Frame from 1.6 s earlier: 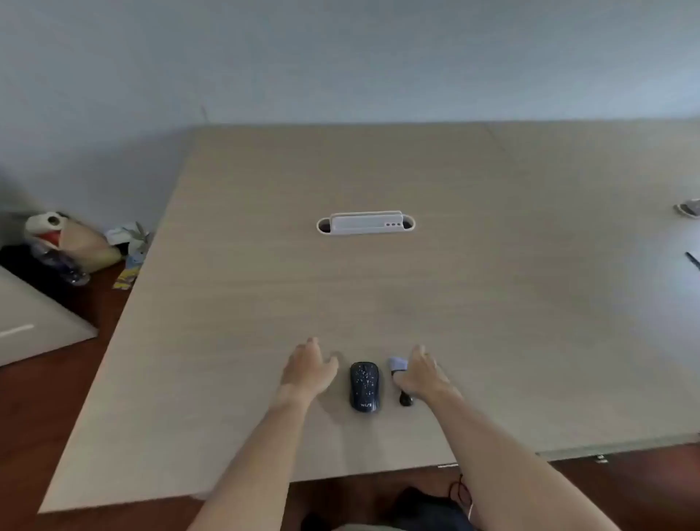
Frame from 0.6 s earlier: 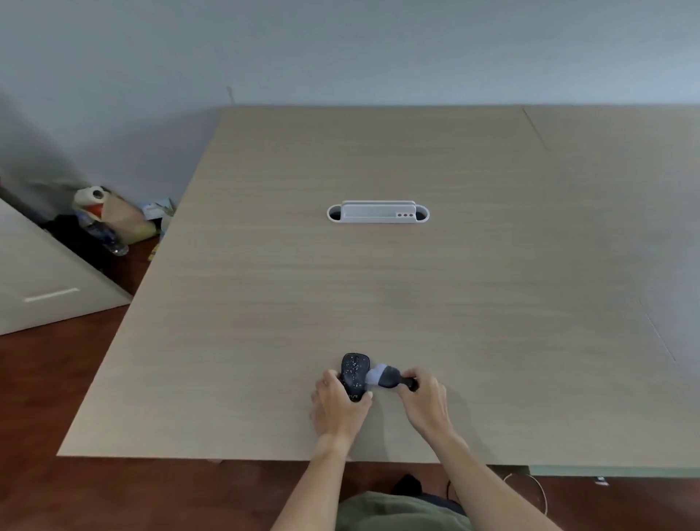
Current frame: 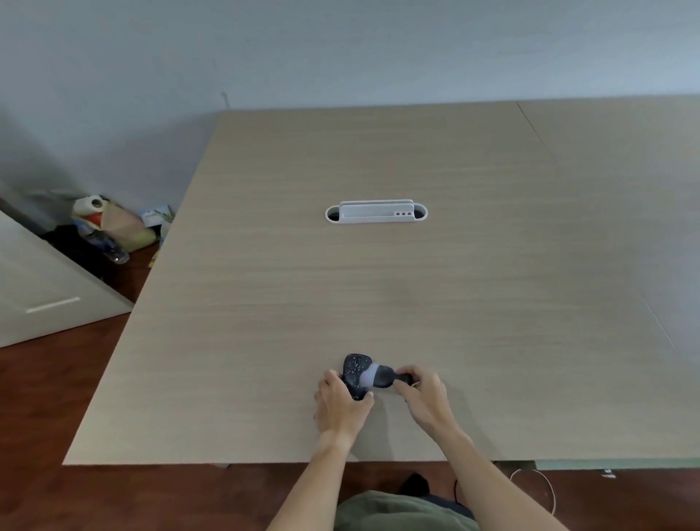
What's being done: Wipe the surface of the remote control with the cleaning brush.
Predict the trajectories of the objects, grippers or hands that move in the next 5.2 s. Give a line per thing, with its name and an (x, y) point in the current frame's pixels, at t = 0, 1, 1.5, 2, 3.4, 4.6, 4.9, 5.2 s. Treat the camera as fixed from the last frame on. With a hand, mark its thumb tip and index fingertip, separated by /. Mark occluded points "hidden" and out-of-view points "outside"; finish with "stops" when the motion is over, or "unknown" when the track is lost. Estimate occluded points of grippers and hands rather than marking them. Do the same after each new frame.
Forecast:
black cleaning brush with pale bristles: (384, 377) (390, 367) (385, 370) (378, 362) (387, 357) (389, 350) stops
left hand: (370, 393)/(343, 383) (371, 390)/(338, 381) (370, 393)/(337, 380) (368, 396)/(336, 373) (368, 396)/(337, 373) (359, 392)/(337, 365) stops
right hand: (400, 386)/(395, 380) (404, 370)/(397, 363) (400, 372)/(395, 367) (393, 362)/(389, 359) (400, 363)/(392, 354) (403, 351)/(395, 346) stops

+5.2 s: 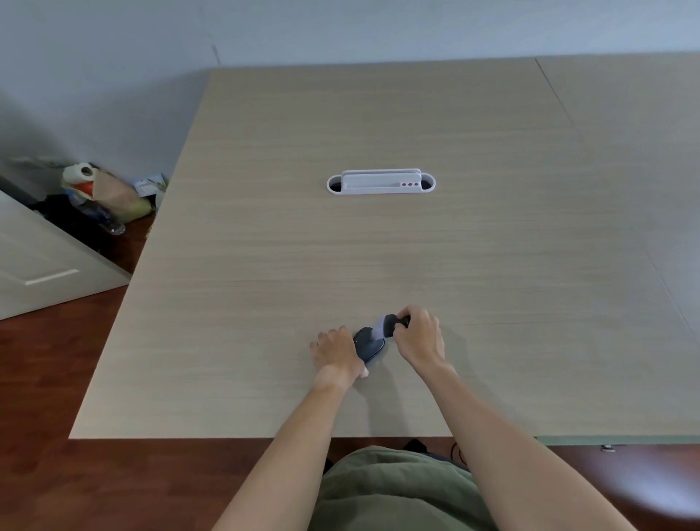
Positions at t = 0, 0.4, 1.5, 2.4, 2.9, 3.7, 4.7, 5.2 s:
black cleaning brush with pale bristles: (390, 325) (395, 326) (396, 332) (388, 333) (392, 335) (394, 326) (375, 322) (389, 329)
right hand: (405, 329)/(397, 321) (412, 328)/(404, 321) (412, 332)/(404, 326) (405, 332)/(399, 330) (409, 335)/(401, 330) (410, 332)/(403, 326) (389, 327)/(382, 324) (403, 333)/(395, 330)

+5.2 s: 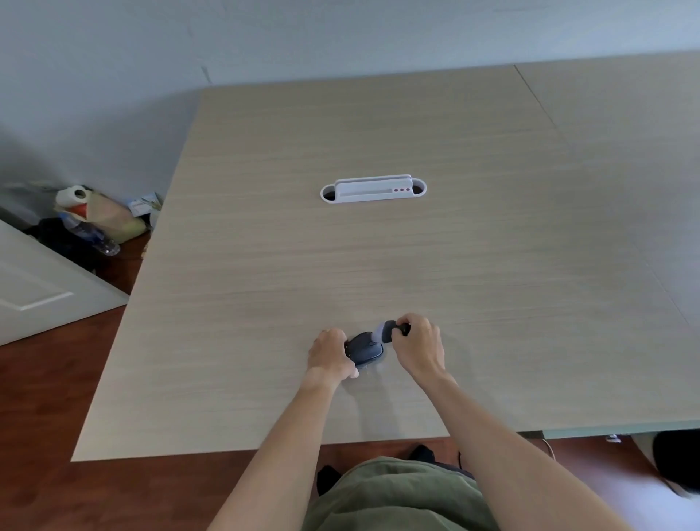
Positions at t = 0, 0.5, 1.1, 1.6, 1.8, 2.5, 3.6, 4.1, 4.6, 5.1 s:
black cleaning brush with pale bristles: (389, 331) (386, 339) (385, 342) (382, 338) (382, 342) (390, 344) (376, 345) (386, 329) (373, 345) (390, 325)
left hand: (353, 379)/(342, 358) (359, 375)/(343, 356) (354, 382)/(351, 330) (349, 377)/(362, 327) (359, 378)/(358, 327) (347, 373)/(365, 330) (341, 365)/(348, 333) (345, 363)/(348, 335) (354, 370)/(346, 335) (342, 359)/(348, 332)
right hand: (404, 334)/(395, 332) (400, 339)/(394, 338) (400, 341)/(394, 340) (398, 335)/(392, 337) (396, 339)/(390, 340) (403, 344)/(396, 342) (391, 342)/(385, 340) (398, 334)/(393, 331) (389, 342)/(382, 340) (405, 328)/(399, 327)

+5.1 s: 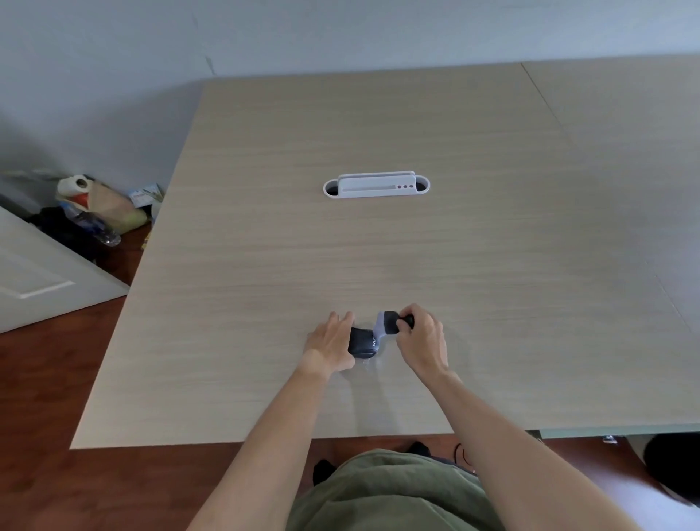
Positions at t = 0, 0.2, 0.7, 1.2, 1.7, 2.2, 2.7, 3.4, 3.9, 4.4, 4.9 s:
black cleaning brush with pale bristles: (390, 322) (383, 330) (376, 332) (384, 335) (387, 322) (368, 337) (393, 320) (380, 331) (394, 317) (376, 326) (365, 341)
right hand: (405, 325)/(400, 323) (397, 330)/(392, 328) (389, 335)/(386, 332) (397, 338)/(393, 334) (398, 323)/(396, 323) (372, 331)/(372, 332) (402, 318)/(401, 321) (391, 325)/(389, 326) (402, 316)/(401, 315) (391, 327)/(383, 326) (380, 340)/(370, 336)

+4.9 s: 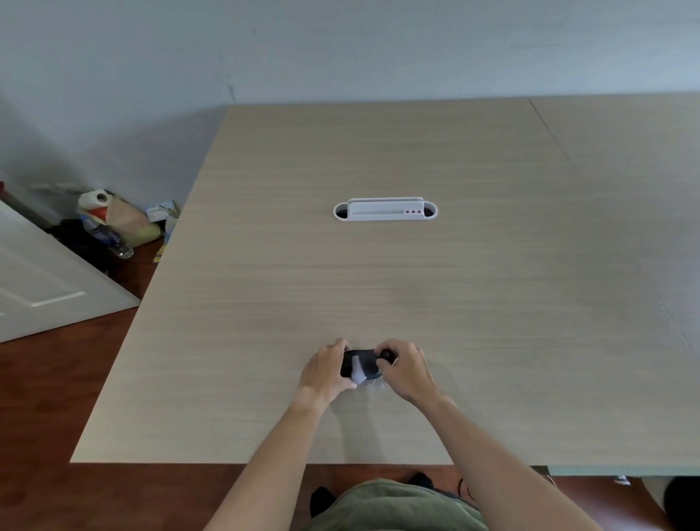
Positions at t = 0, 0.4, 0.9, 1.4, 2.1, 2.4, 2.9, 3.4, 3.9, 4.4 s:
black mouse-shaped remote control: (353, 363) (362, 364) (364, 367) (365, 370) (367, 373) (367, 374) (365, 372) stops
black cleaning brush with pale bristles: (370, 365) (388, 348) (389, 351) (393, 357) (384, 357) (375, 355) (387, 341) (364, 350) stops
left hand: (356, 384)/(348, 354) (353, 385)/(346, 353) (342, 378)/(353, 351) (341, 371)/(358, 346) (376, 392)/(356, 340) (375, 394)/(356, 337) (374, 402)/(351, 333) (375, 407)/(344, 330) (374, 405)/(336, 329) (371, 405)/(345, 338)
right hand: (385, 364)/(376, 359) (402, 355)/(393, 350) (402, 351)/(398, 349) (404, 357)/(399, 354) (398, 358)/(393, 353) (390, 356)/(384, 351) (398, 345)/(393, 341) (376, 352)/(369, 349) (374, 349)/(368, 349) (379, 345)/(375, 348)

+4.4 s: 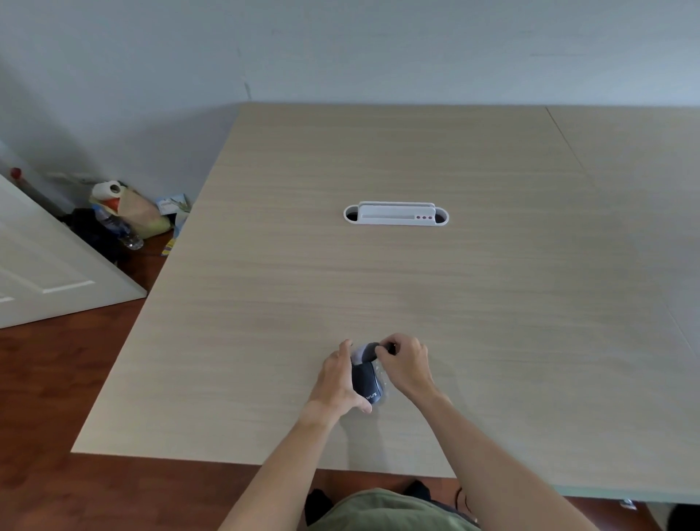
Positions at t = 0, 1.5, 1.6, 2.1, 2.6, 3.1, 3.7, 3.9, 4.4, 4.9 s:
black cleaning brush with pale bristles: (371, 351) (387, 353) (374, 365) (404, 356) (378, 369) (380, 354) (378, 353) (391, 358) (383, 364) (386, 378)
left hand: (374, 412)/(351, 342) (372, 413)/(359, 350) (371, 413)/(360, 349) (371, 414)/(360, 349) (370, 414)/(362, 352) (368, 414)/(364, 348) (368, 416)/(365, 351) (369, 412)/(365, 344) (368, 413)/(364, 364) (369, 412)/(365, 368)
right hand: (385, 352)/(380, 354) (397, 358)/(391, 356) (387, 365)/(381, 365) (414, 359)/(410, 358) (389, 366)/(385, 366) (391, 355)/(389, 354) (386, 353)/(384, 356) (401, 357)/(397, 359) (395, 359)/(390, 359) (399, 373)/(391, 372)

